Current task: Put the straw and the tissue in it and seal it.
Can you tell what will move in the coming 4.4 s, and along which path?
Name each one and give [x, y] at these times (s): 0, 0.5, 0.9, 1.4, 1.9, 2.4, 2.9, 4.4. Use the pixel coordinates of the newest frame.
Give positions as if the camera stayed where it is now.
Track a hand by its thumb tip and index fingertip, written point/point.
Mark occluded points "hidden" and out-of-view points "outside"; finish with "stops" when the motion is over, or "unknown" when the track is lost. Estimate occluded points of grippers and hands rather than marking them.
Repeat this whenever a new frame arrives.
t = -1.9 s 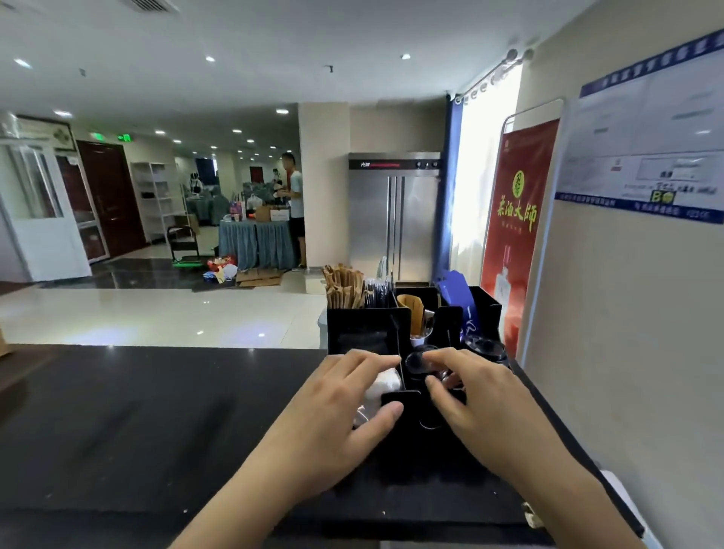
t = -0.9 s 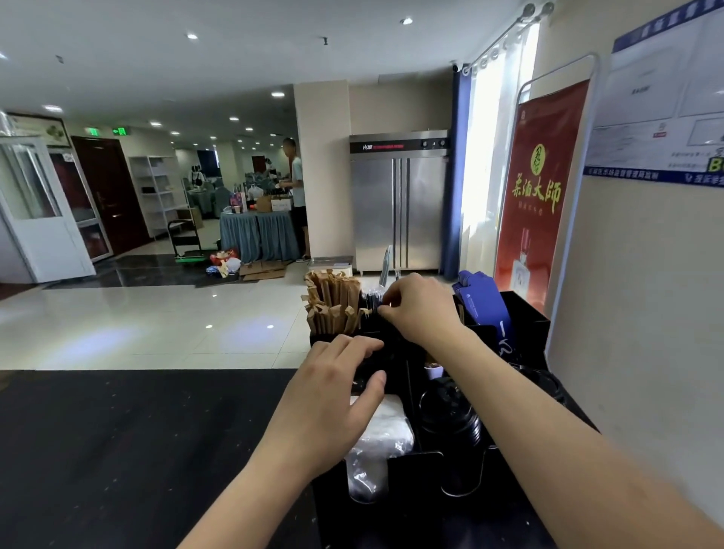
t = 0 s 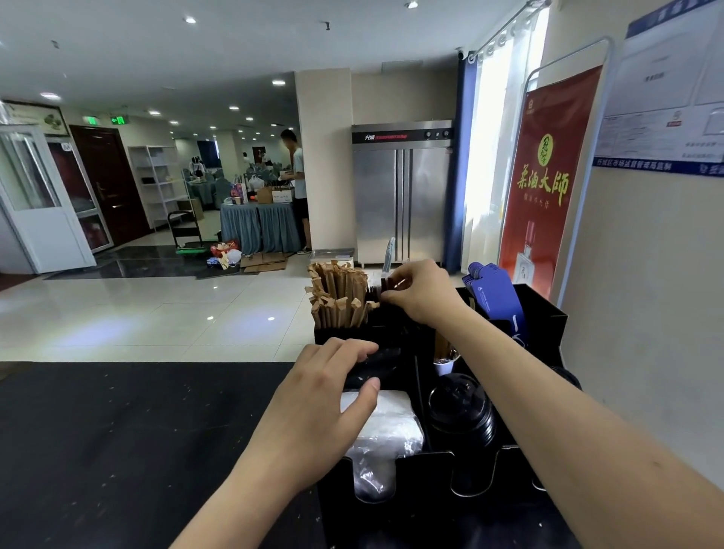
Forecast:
wrapped black straws: [387, 288] [405, 259] [414, 252] [421, 346] outside outside outside hidden
left hand: [379, 382]/[384, 346] [395, 378]/[401, 337] [394, 374]/[396, 327] [404, 455]/[389, 385] outside outside outside outside
right hand: [383, 294]/[386, 285] [408, 235]/[409, 230] [426, 203]/[429, 192] [441, 298]/[435, 287] [425, 529]/[416, 476] outside outside outside

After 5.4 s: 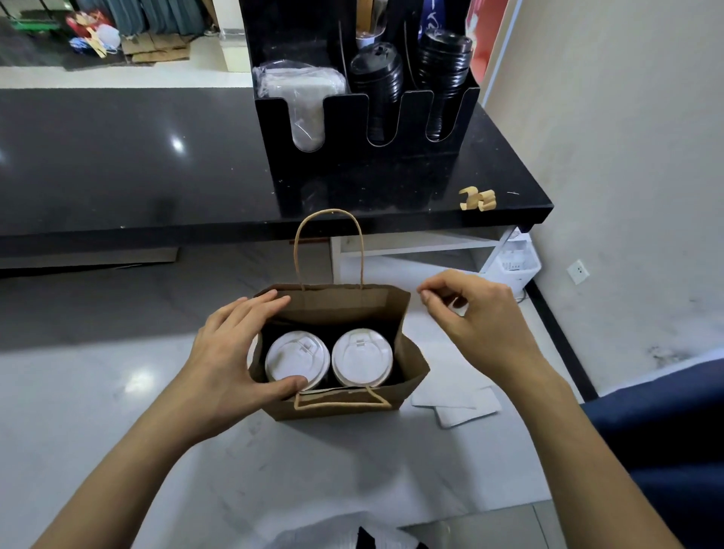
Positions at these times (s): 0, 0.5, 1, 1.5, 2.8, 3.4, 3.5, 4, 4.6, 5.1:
white paper tissue: [445, 376] [445, 376] [458, 365] [463, 372] [458, 366] [339, 294] [314, 325] [311, 354] [312, 329] [312, 329]
left hand: [303, 385]/[289, 297] [303, 386]/[289, 300] [301, 386]/[289, 302] [300, 390]/[290, 305] [309, 389]/[290, 307] [302, 389]/[289, 308] [303, 390]/[289, 308] [300, 381]/[288, 305] [248, 350]/[248, 326] [259, 392]/[273, 348]
right hand: [430, 297]/[424, 297] [448, 363]/[452, 351] [447, 407]/[445, 398] [478, 380]/[478, 371] [466, 400]/[456, 366] [372, 332]/[355, 323] [359, 352]/[339, 352] [328, 348]/[328, 346] [422, 326]/[425, 331] [386, 361]/[388, 349]

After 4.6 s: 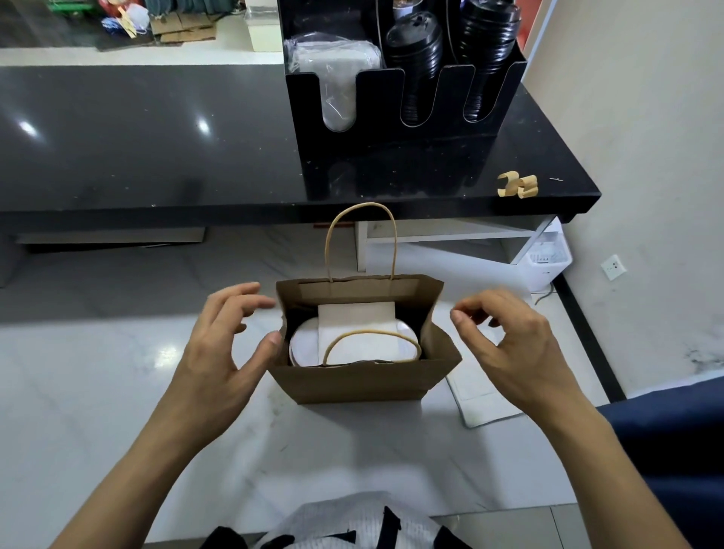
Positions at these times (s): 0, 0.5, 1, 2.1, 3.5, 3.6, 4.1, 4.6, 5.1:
left hand: [277, 333]/[276, 309] [285, 375]/[301, 332] [288, 385]/[286, 326] [292, 350]/[279, 316] [283, 362]/[296, 352] [280, 358]/[294, 352] [290, 355]/[305, 335] [305, 342]/[298, 306] [313, 336]/[317, 321]
right hand: [454, 317]/[457, 323] [416, 352]/[416, 339] [418, 375]/[418, 331] [425, 339]/[420, 329] [419, 350]/[420, 324] [423, 347]/[422, 325] [430, 342]/[427, 328] [433, 335]/[434, 326] [431, 332]/[424, 322]

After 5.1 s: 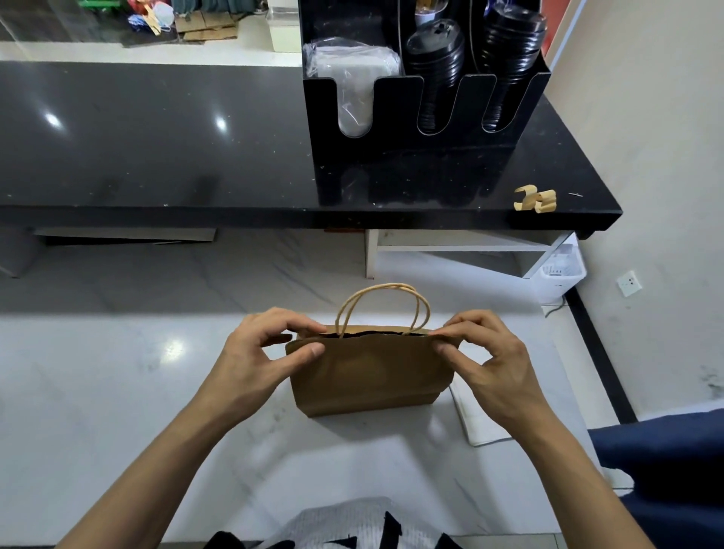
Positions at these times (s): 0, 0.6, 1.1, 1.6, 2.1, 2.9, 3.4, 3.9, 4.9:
brown paper bag: [371, 368] [371, 369] [371, 367] [371, 364] [370, 363] [355, 369] [356, 375] [358, 374] [370, 364]
tan sealing sticker: [525, 197] [525, 197] [527, 196] [526, 187] [479, 170] [342, 341] [308, 341] [313, 338] [321, 348]
left hand: [317, 347]/[322, 331] [311, 351]/[315, 340] [310, 351]/[316, 340] [314, 347]/[319, 335] [311, 343]/[318, 331] [306, 343]/[307, 334] [304, 354]/[302, 343] [307, 351]/[316, 338] [306, 344]/[319, 334]
right hand: [438, 347]/[432, 337] [508, 241]/[505, 236] [519, 199]/[521, 192] [532, 186]/[516, 166] [474, 173]/[481, 168] [363, 348]/[363, 349] [336, 352]/[330, 350] [331, 345]/[327, 342] [334, 367]/[330, 362]

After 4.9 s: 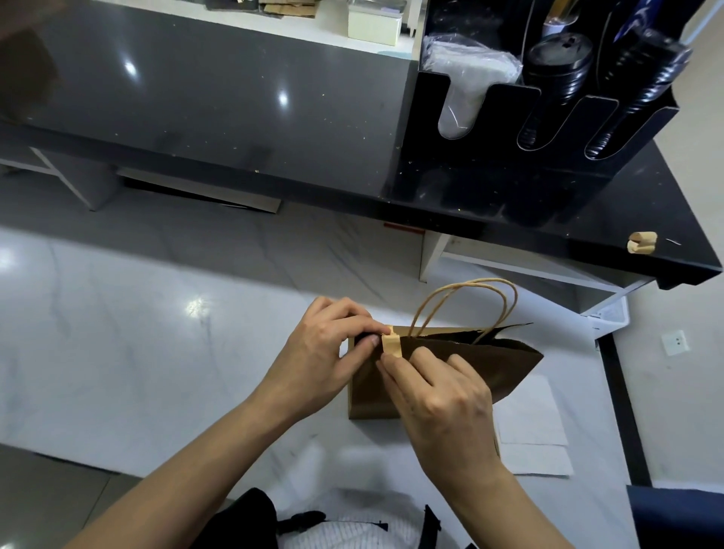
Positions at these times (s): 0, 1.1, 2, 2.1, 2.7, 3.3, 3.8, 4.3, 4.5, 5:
brown paper bag: [436, 370] [431, 371] [432, 363] [433, 363] [427, 361] [434, 358] stops
tan sealing sticker: [391, 343] [388, 338] hidden hidden [380, 327] stops
tan sealing sticker: [643, 242] [643, 242] [643, 242] [643, 242] [643, 242] [643, 242] [633, 240] [656, 228] [568, 262] [485, 314]
left hand: [374, 336]/[387, 328] [383, 329]/[387, 321] [404, 319]/[410, 308] [424, 333]/[434, 317] [471, 339]/[479, 294] [471, 338]/[483, 302] [470, 337]/[484, 300] [472, 338]/[484, 302] [473, 337]/[485, 301] [471, 340]/[481, 308]
right hand: [398, 365]/[396, 359] [409, 367]/[407, 363] [501, 347]/[510, 317] [503, 344]/[511, 320] [505, 332]/[507, 329] [661, 264]/[652, 261] [642, 233]/[634, 238] [665, 217]/[662, 221] [577, 265]/[574, 263] [494, 313]/[489, 311]

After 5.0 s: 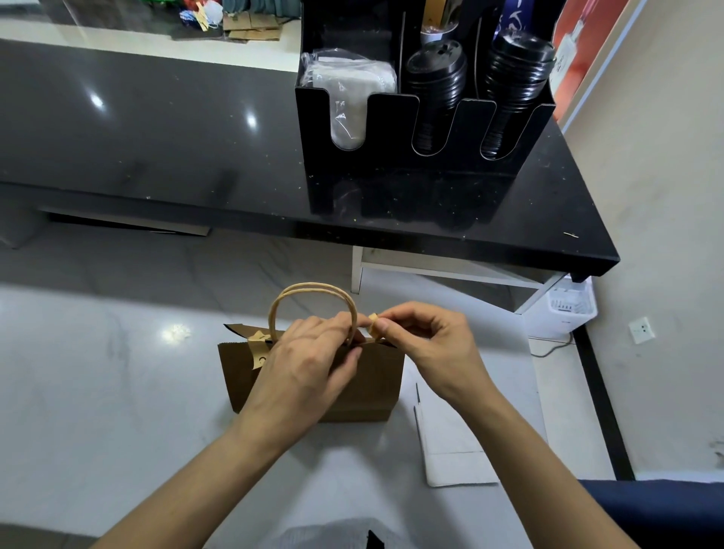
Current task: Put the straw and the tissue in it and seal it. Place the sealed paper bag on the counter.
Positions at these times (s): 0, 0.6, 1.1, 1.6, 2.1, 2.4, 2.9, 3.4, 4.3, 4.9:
brown paper bag: [315, 377] [316, 377] [317, 378] [317, 379] [319, 381] [322, 383] [314, 383] [321, 383] [227, 385] outside
tan sealing sticker: [373, 325] [383, 337] [383, 340] [386, 346] stops
left hand: [357, 354]/[364, 320] [359, 349]/[366, 317] [359, 348]/[366, 317] [360, 350]/[365, 318] [356, 350]/[363, 315] [270, 350]/[275, 329] [238, 352]/[239, 320] [232, 352]/[238, 317] [111, 428]/[131, 385] outside
right hand: [380, 323]/[377, 323] [412, 334]/[391, 339] [390, 335]/[383, 340] [379, 361]/[380, 341] [378, 344]/[375, 338] [377, 345]/[373, 342] [386, 352]/[381, 341] [382, 369]/[381, 334] [306, 392]/[302, 362] outside

